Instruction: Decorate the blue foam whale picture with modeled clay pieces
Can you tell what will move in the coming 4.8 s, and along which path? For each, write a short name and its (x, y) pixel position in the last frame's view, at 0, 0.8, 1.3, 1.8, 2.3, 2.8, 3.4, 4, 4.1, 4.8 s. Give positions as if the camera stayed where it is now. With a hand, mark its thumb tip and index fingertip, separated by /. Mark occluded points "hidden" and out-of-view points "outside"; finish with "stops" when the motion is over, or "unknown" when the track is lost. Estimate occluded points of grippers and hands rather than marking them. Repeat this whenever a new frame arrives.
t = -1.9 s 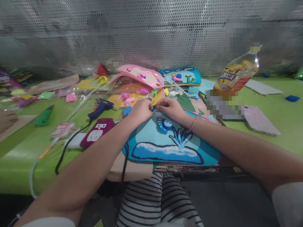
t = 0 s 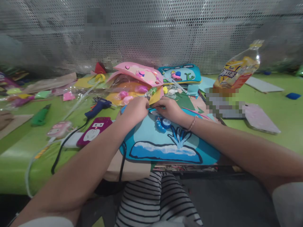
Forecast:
small white clay piece: (151, 110) (152, 110) (153, 111) (155, 111) (157, 111) (157, 112) (157, 113) (156, 113) stops
left hand: (145, 110)/(148, 110) (147, 114)/(149, 114) (148, 113)/(150, 115) (150, 114)/(152, 116) (148, 114)/(155, 113) (148, 115)/(154, 114) (147, 115)/(153, 114) (148, 114)/(153, 114) stops
right hand: (159, 108)/(152, 109) (160, 109)/(154, 110) (160, 109)/(154, 111) (162, 110)/(158, 112) (164, 111)/(160, 113) (166, 110)/(161, 113) (165, 111)/(158, 114) (162, 111)/(158, 114) (161, 112)/(158, 114) (161, 112)/(154, 114)

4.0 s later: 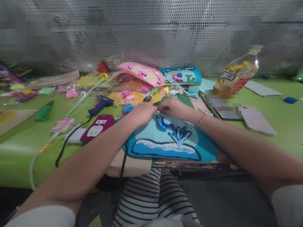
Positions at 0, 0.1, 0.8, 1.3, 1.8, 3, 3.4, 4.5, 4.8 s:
left hand: (149, 113)/(154, 113) (149, 113)/(153, 114) (149, 110)/(152, 112) (153, 112)/(156, 115) (152, 113)/(157, 116) (156, 111)/(150, 106) (157, 112)/(150, 107) (154, 112)/(149, 106) (150, 111)/(148, 110)

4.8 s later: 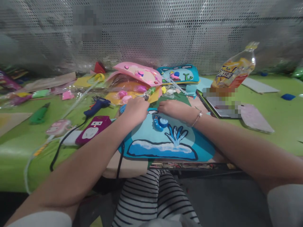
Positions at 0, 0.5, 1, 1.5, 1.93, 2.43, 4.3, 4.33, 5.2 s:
left hand: (147, 111)/(145, 110) (144, 111)/(144, 114) (140, 113)/(142, 116) (143, 114)/(144, 116) (142, 115)/(144, 117) (145, 117)/(144, 120) unknown
right hand: (161, 112)/(161, 114) (160, 113)/(154, 112) (158, 114)/(150, 112) (157, 114)/(148, 114) (161, 111)/(151, 115) stops

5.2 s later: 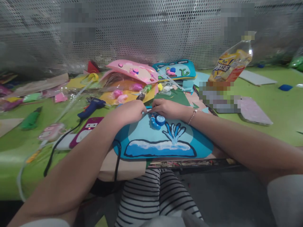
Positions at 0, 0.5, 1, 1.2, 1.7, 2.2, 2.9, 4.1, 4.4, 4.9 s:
right hand: (154, 111)/(148, 114) (154, 112)/(147, 114) (155, 110)/(146, 112) (155, 110)/(146, 114) (155, 111)/(146, 114) (155, 111)/(147, 114) (157, 108)/(146, 110) (160, 110)/(162, 112) (158, 113)/(160, 113) (157, 113)/(160, 113)

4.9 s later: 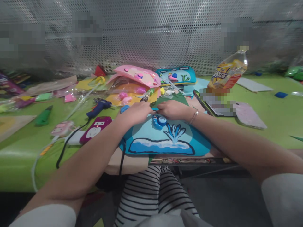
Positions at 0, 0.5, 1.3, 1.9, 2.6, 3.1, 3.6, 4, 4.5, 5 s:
left hand: (145, 113)/(154, 116) (146, 112)/(151, 115) (146, 112)/(153, 115) (145, 113)/(151, 115) (144, 110)/(152, 110) (145, 113)/(154, 114) (149, 113)/(154, 114) (144, 109)/(149, 109) (153, 115)/(156, 115) unknown
right hand: (160, 114)/(162, 115) (159, 114)/(161, 114) (160, 113)/(162, 114) (160, 111)/(154, 116) (165, 107)/(159, 112) (175, 94)/(168, 98) (164, 109)/(159, 101) (162, 113)/(157, 106) (162, 110)/(157, 105) (171, 102)/(167, 99)

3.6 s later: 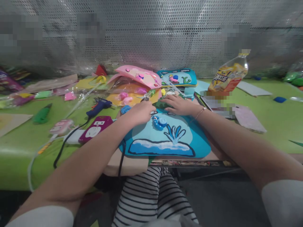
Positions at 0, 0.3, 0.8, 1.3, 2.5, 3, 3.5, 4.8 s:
left hand: (150, 113)/(155, 115) (145, 109)/(150, 110) (154, 116)/(156, 116) unknown
right hand: (165, 110)/(160, 103) (162, 115)/(157, 107) (163, 111)/(158, 106) (172, 103)/(168, 101) (180, 98)/(175, 90) (178, 99)/(172, 93) (175, 103)/(169, 98) (177, 98)/(173, 90)

